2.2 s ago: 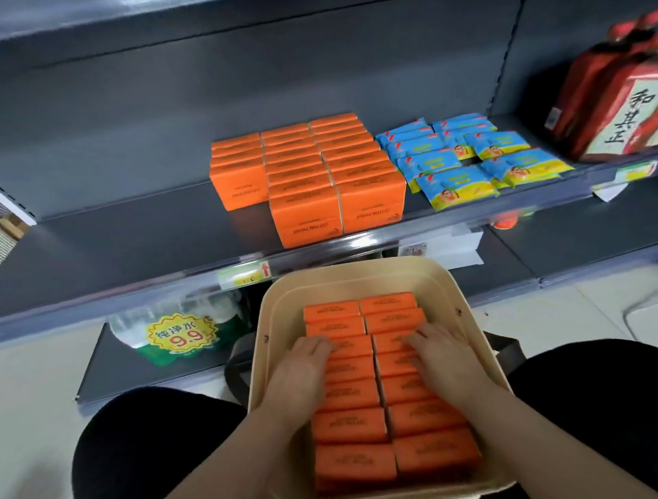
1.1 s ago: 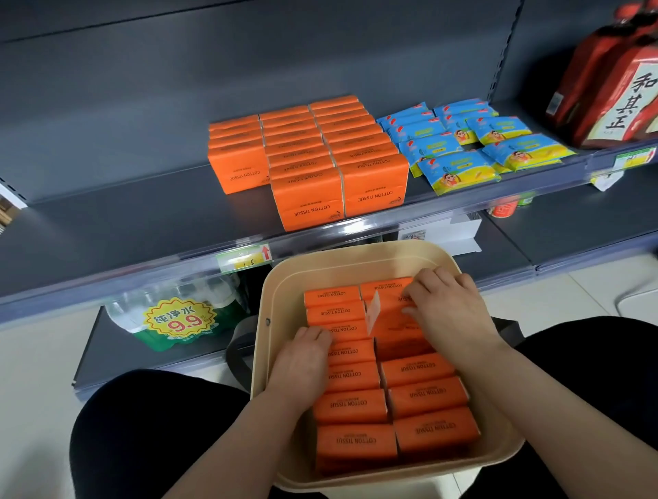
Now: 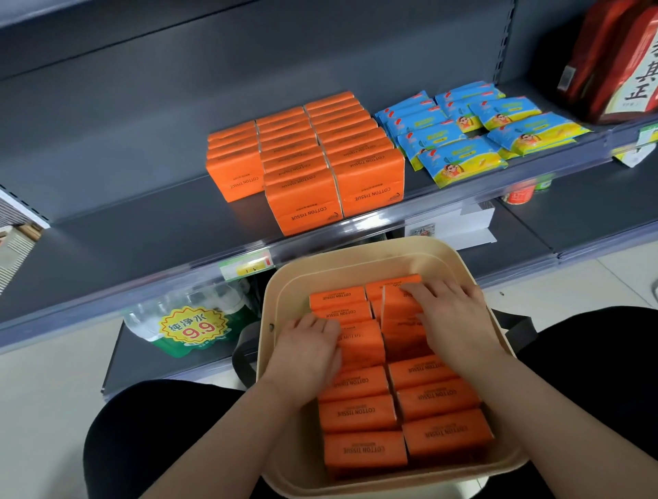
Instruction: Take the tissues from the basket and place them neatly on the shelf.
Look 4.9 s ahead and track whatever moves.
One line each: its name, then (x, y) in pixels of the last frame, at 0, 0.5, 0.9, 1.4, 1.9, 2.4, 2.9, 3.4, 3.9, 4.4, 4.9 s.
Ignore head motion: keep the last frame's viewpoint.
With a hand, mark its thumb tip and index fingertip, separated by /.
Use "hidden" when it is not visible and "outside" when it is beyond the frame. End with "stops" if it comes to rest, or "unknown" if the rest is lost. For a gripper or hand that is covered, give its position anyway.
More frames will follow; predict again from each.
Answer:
orange tissue pack: (353, 345) (341, 310) (289, 261) (227, 204) (247, 183) (235, 168) stops
orange tissue pack: (409, 310) (409, 309) (381, 254) (306, 149) (316, 154) (224, 167) (249, 197) (250, 196) (238, 189) stops
left hand: (343, 341)/(338, 334) (327, 312)/(336, 291) (272, 265)/(278, 229) (198, 199)/(207, 177) (217, 183)/(224, 156) (163, 200)/(162, 165) (214, 224)/(210, 192) (205, 212)/(203, 176) (312, 298)/(326, 283) (351, 358)/(352, 343) (357, 367)/(353, 349)
right hand: (427, 322)/(405, 287) (420, 311)/(399, 279) (396, 267)/(371, 228) (306, 131)/(275, 99) (320, 141)/(293, 111) (206, 153)/(181, 119) (245, 184)/(225, 163) (254, 201)/(242, 178) (373, 283)/(362, 257) (398, 360)/(392, 335) (408, 362)/(397, 343)

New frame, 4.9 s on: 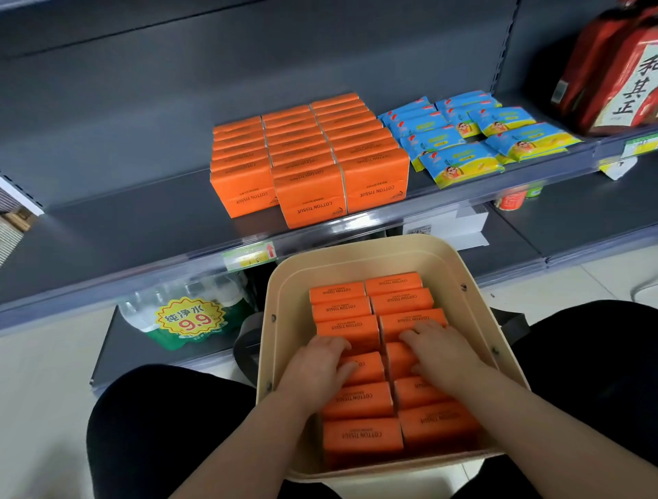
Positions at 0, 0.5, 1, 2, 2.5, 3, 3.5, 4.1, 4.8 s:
beige plastic basket: (382, 360) (382, 360) (382, 360) (382, 360) (382, 360) (382, 360) (395, 357) (338, 372) (277, 381)
orange tissue pack: (356, 369) (352, 368) (330, 287) (248, 197) (243, 192) (238, 188) stops
orange tissue pack: (413, 358) (407, 330) (396, 292) (321, 258) (220, 203) (242, 212) (248, 215) stops
left hand: (358, 357)/(354, 340) (351, 368)/(352, 344) (307, 290)/(310, 261) (210, 200)/(222, 169) (164, 219)/(171, 188) (205, 230)/(203, 206) (286, 303)/(270, 280) (227, 352)/(220, 307) (134, 376)/(138, 341)
right hand: (407, 354)/(396, 336) (407, 340)/(402, 312) (402, 300)/(393, 274) (326, 269)/(313, 239) (212, 197)/(197, 170) (241, 213)/(227, 183) (431, 292)/(437, 266) (376, 324)/(382, 310) (290, 330)/(303, 308)

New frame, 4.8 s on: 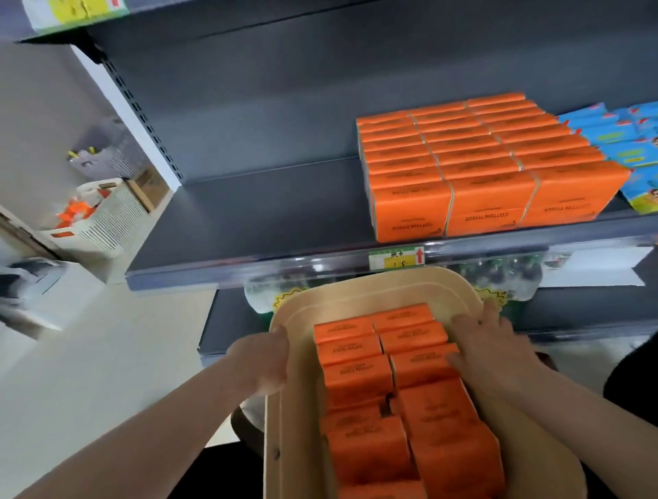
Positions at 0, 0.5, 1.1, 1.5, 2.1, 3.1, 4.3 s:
beige plastic basket: (401, 396) (385, 399) (369, 369) stops
orange tissue pack: (370, 450) (370, 450) (370, 450) (336, 416) (339, 437) (336, 440) (307, 166)
orange tissue pack: (437, 406) (437, 406) (437, 406) (402, 394) (407, 397) (412, 422) (402, 132)
left hand: (278, 362)/(278, 326) (254, 361)/(261, 323) (298, 356)/(303, 338) (325, 411)/(328, 400) (328, 437)/(330, 402) (331, 452)/(329, 415) (294, 159)/(297, 148)
right hand: (444, 349)/(453, 326) (421, 345)/(433, 325) (400, 365)/(382, 343) (400, 393)/(383, 387) (381, 404)/(381, 406) (398, 443)/(391, 408) (411, 109)/(391, 83)

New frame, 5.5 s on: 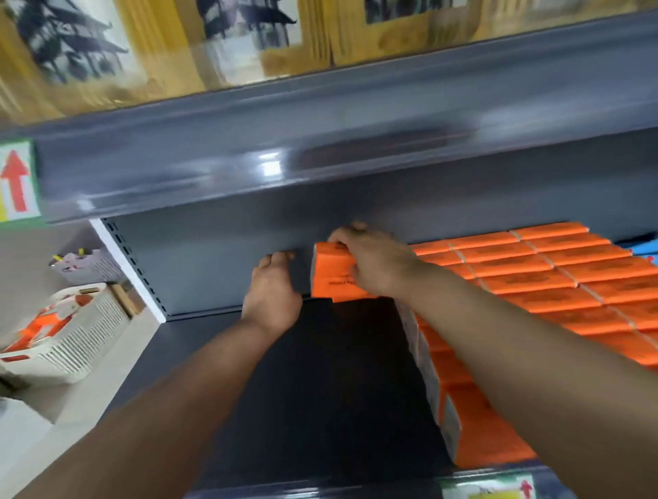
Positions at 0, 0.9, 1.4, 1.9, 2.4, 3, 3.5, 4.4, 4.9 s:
orange tissue pack: (344, 272) (360, 293) (358, 275) stops
orange tissue pack: outside outside outside outside outside outside outside (353, 341) (376, 308)
orange tissue pack: hidden hidden hidden outside outside outside outside (518, 359) (501, 344)
left hand: (284, 286)/(289, 253) (323, 326)/(329, 298) outside outside outside outside outside (337, 331)/(336, 300) (346, 306)/(352, 278)
right hand: (354, 266)/(331, 239) (380, 282)/(357, 263) outside outside outside outside outside (545, 338)/(497, 286) (526, 336)/(488, 275)

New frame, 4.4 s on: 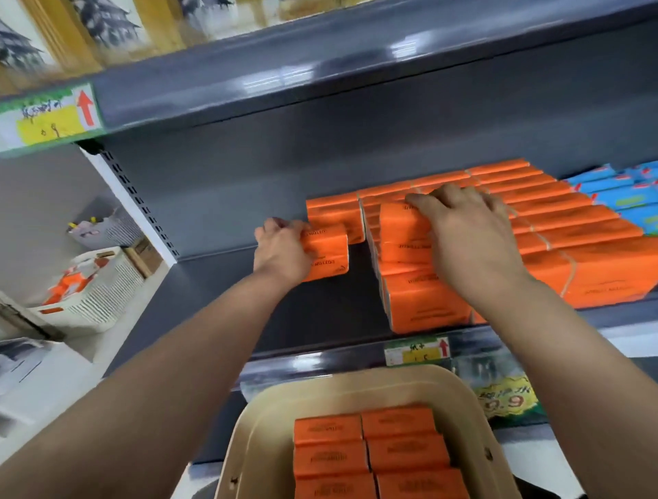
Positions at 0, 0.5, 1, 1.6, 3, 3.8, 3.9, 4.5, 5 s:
orange tissue pack: (321, 253) (345, 235) (333, 223) stops
orange tissue pack: (412, 234) (410, 233) (393, 233) (331, 243) (340, 238) stops
orange tissue pack: (334, 488) (334, 488) (334, 488) (334, 488) (334, 488) (340, 494) (342, 493) outside (314, 339)
orange tissue pack: (422, 485) (422, 485) (422, 485) (422, 485) (422, 485) outside outside (420, 496) (412, 377)
left hand: (308, 247)/(308, 224) (320, 234)/(325, 213) (299, 282)/(308, 262) (252, 335)/(256, 311) (275, 371)/(284, 341) outside outside outside/(332, 497) (288, 362)/(284, 326)
right hand: (444, 228)/(414, 195) (437, 231)/(410, 188) (416, 239)/(391, 195) (338, 244)/(321, 213) (375, 372)/(347, 335) outside/(406, 484) outside/(406, 489) outside/(410, 465) (424, 387)/(404, 340)

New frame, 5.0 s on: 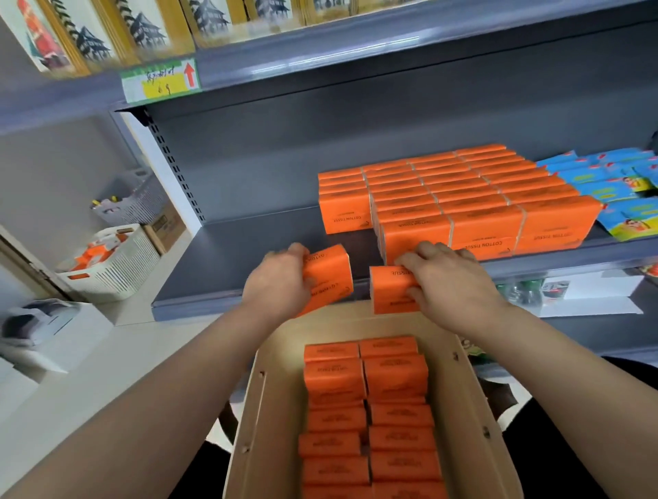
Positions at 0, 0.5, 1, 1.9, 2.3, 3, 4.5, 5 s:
orange tissue pack: (324, 278) (342, 227) (348, 224) (344, 206) stops
orange tissue pack: (399, 289) (389, 290) (391, 294) (345, 227) (345, 233) (348, 225) stops
orange tissue pack: (334, 377) (334, 377) (334, 377) (334, 377) (334, 377) (339, 378) (340, 384) (332, 257)
orange tissue pack: (396, 374) (396, 374) (396, 374) (396, 374) (396, 374) (389, 374) (397, 379) (403, 304)
left hand: (308, 274)/(305, 251) (329, 218)/(336, 198) (332, 220)/(337, 199) (263, 254)/(269, 221) (276, 273)/(287, 243) (320, 401)/(337, 378) (314, 387)/(328, 363) (305, 259)/(313, 237)
right hand: (406, 285)/(393, 256) (393, 281)/(384, 256) (394, 283)/(385, 257) (350, 220)/(336, 202) (346, 225)/(335, 203) (390, 375)/(375, 352) (400, 371)/(380, 347) (405, 301)/(390, 272)

